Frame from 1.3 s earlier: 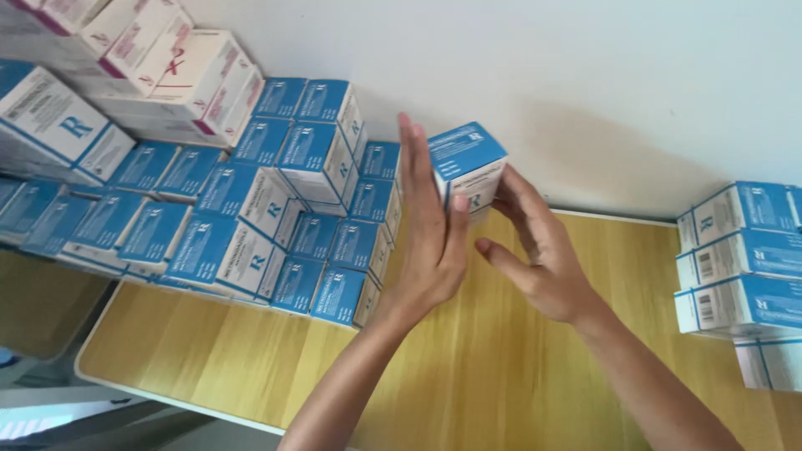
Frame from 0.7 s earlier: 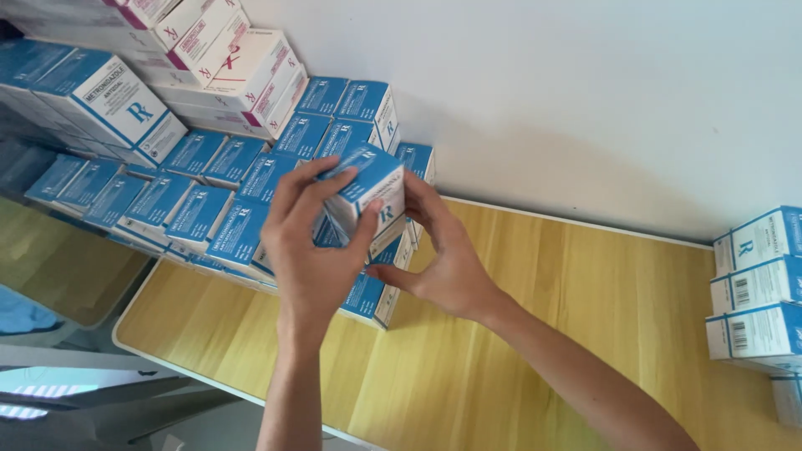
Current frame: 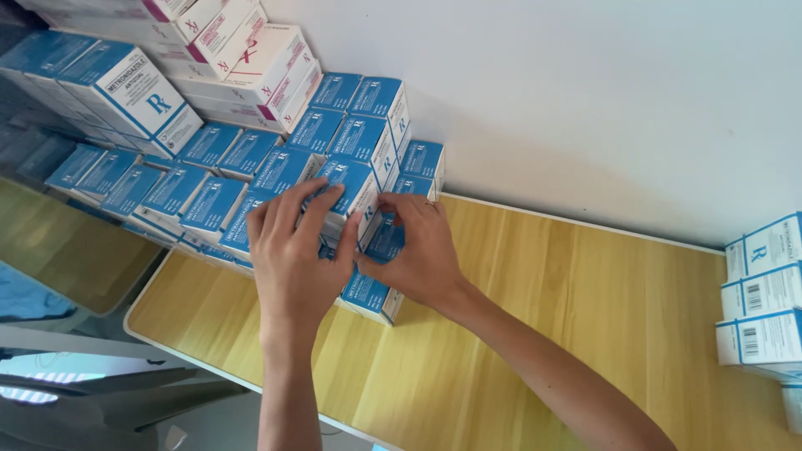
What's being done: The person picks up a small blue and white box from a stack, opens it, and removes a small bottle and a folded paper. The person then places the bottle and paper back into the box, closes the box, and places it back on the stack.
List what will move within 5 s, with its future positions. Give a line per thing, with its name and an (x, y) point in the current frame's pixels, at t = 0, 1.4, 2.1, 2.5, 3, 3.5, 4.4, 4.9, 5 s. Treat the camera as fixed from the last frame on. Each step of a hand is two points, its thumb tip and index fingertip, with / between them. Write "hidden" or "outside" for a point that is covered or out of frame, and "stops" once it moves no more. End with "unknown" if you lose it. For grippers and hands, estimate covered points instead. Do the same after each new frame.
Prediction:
left hand: (356, 217)/(337, 192) (611, 264)/(615, 212) outside outside outside outside outside outside outside
right hand: (357, 258)/(380, 199) (561, 222)/(574, 182) outside outside outside outside outside outside outside

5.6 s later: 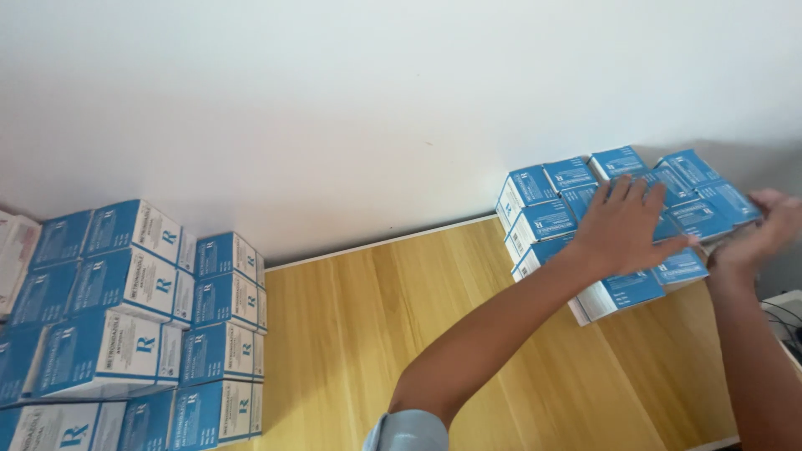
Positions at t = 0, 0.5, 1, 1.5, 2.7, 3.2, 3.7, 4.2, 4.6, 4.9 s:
blue and white medicine box: (689, 169) (684, 173) (686, 167) (719, 150) (742, 145) (717, 108) (518, 135) (369, 252) (345, 304) (341, 303)
left hand: (693, 244)/(655, 184) (680, 204)/(658, 162) (689, 197)/(672, 179) (706, 181)/(698, 139) (718, 175)/(706, 125) (715, 143)/(679, 81) (543, 152)/(481, 91) (402, 263)/(369, 224) (373, 299)/(341, 265) (367, 306)/(336, 272)
right hand: (790, 208)/(754, 207) (697, 163)/(710, 165) (691, 164)/(702, 173) (726, 145)/(734, 149) (745, 142)/(747, 142) (740, 102)/(734, 101) (552, 116)/(549, 118) (398, 234)/(400, 228) (374, 304)/(371, 274) (357, 339)/(371, 274)

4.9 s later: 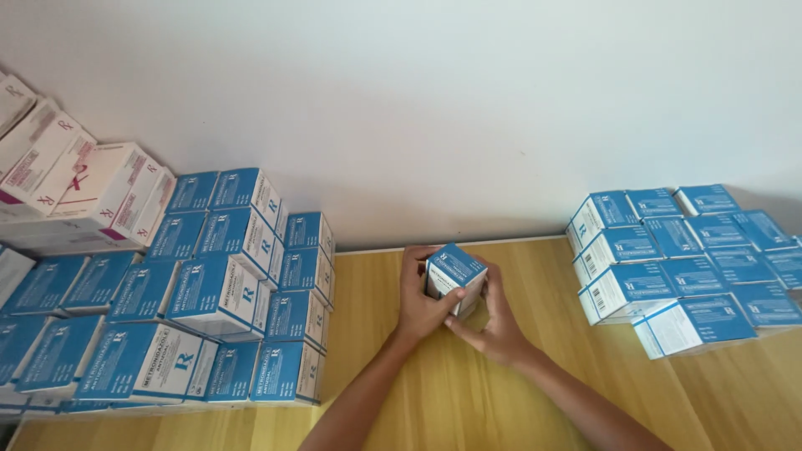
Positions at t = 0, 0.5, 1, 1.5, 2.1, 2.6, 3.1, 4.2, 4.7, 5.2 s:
blue and white medicine box: (455, 278) (466, 287) (469, 293) (470, 295) (470, 295) (470, 297) (469, 295) (464, 287) stops
left hand: (465, 288)/(438, 252) (453, 270)/(450, 239) (447, 263)/(456, 253) (450, 263)/(459, 255) (452, 263)/(459, 256) (452, 265)/(460, 256) (445, 261)/(453, 252) (434, 251)/(456, 250) stops
right hand: (449, 319)/(473, 259) (477, 286)/(487, 250) (485, 277)/(477, 256) (489, 274)/(474, 257) (489, 274)/(475, 256) (488, 276)/(474, 258) (500, 269)/(473, 252) (495, 266)/(479, 246) stops

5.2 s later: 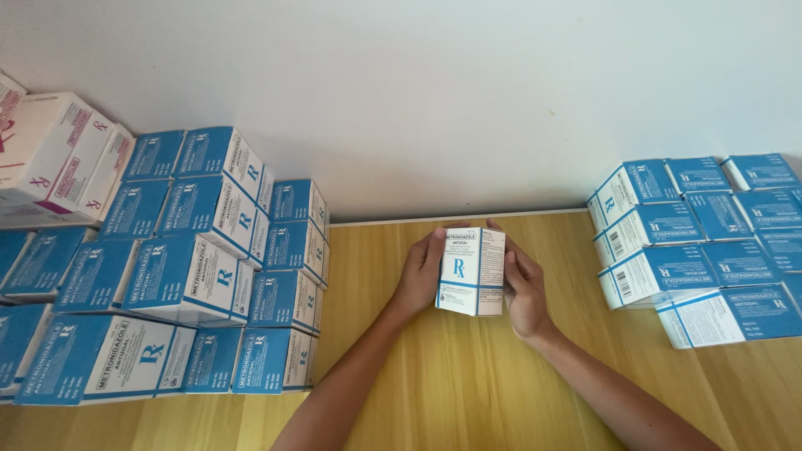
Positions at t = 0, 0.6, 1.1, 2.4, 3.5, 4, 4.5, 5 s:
left hand: (440, 230)/(467, 229) (443, 229)/(467, 230) (443, 231)/(467, 231) (443, 231)/(464, 225) (440, 234)/(446, 231) (441, 233)/(447, 235) (451, 242)/(447, 232) (452, 242)/(448, 229)
right hand: (509, 250)/(492, 225) (509, 251)/(490, 226) (509, 250)/(492, 225) (505, 251)/(489, 226) (501, 253)/(481, 236) (495, 255)/(482, 232) (488, 258)/(481, 229) (491, 256)/(473, 250)

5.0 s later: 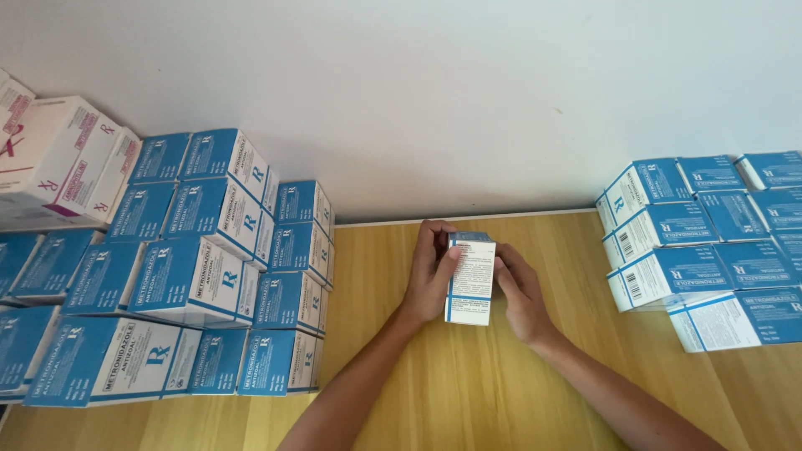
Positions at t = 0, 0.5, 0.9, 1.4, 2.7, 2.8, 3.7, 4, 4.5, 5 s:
left hand: (457, 246)/(453, 232) (457, 245)/(453, 231) (457, 244)/(454, 233) (456, 243)/(455, 234) (439, 232)/(452, 224) (439, 231)/(454, 224) (453, 233)/(463, 217) (454, 234)/(465, 220) (455, 233)/(466, 221) (439, 228)/(464, 219)
right hand: (496, 259)/(478, 253) (496, 259)/(478, 248) (496, 259)/(478, 248) (496, 259)/(478, 247) (499, 259)/(499, 233) (505, 256)/(500, 234) (503, 258)/(494, 234) (505, 257)/(494, 232) (507, 256)/(495, 232) (502, 259)/(500, 226)

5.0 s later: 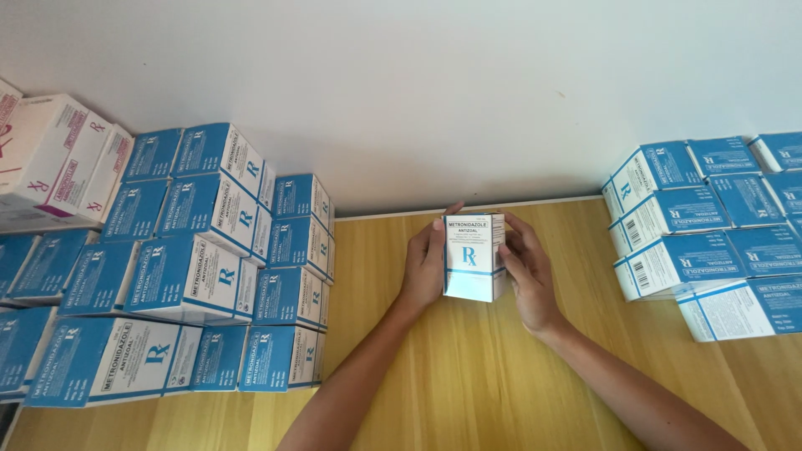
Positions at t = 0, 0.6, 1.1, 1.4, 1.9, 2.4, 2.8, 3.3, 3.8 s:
left hand: (439, 220)/(464, 210) (439, 219)/(461, 210) (438, 221)/(444, 214) (438, 221)/(445, 220) (439, 223)/(445, 222) (441, 222)/(447, 223) (440, 221)/(448, 222) (446, 227)/(457, 215) (442, 223)/(467, 219)

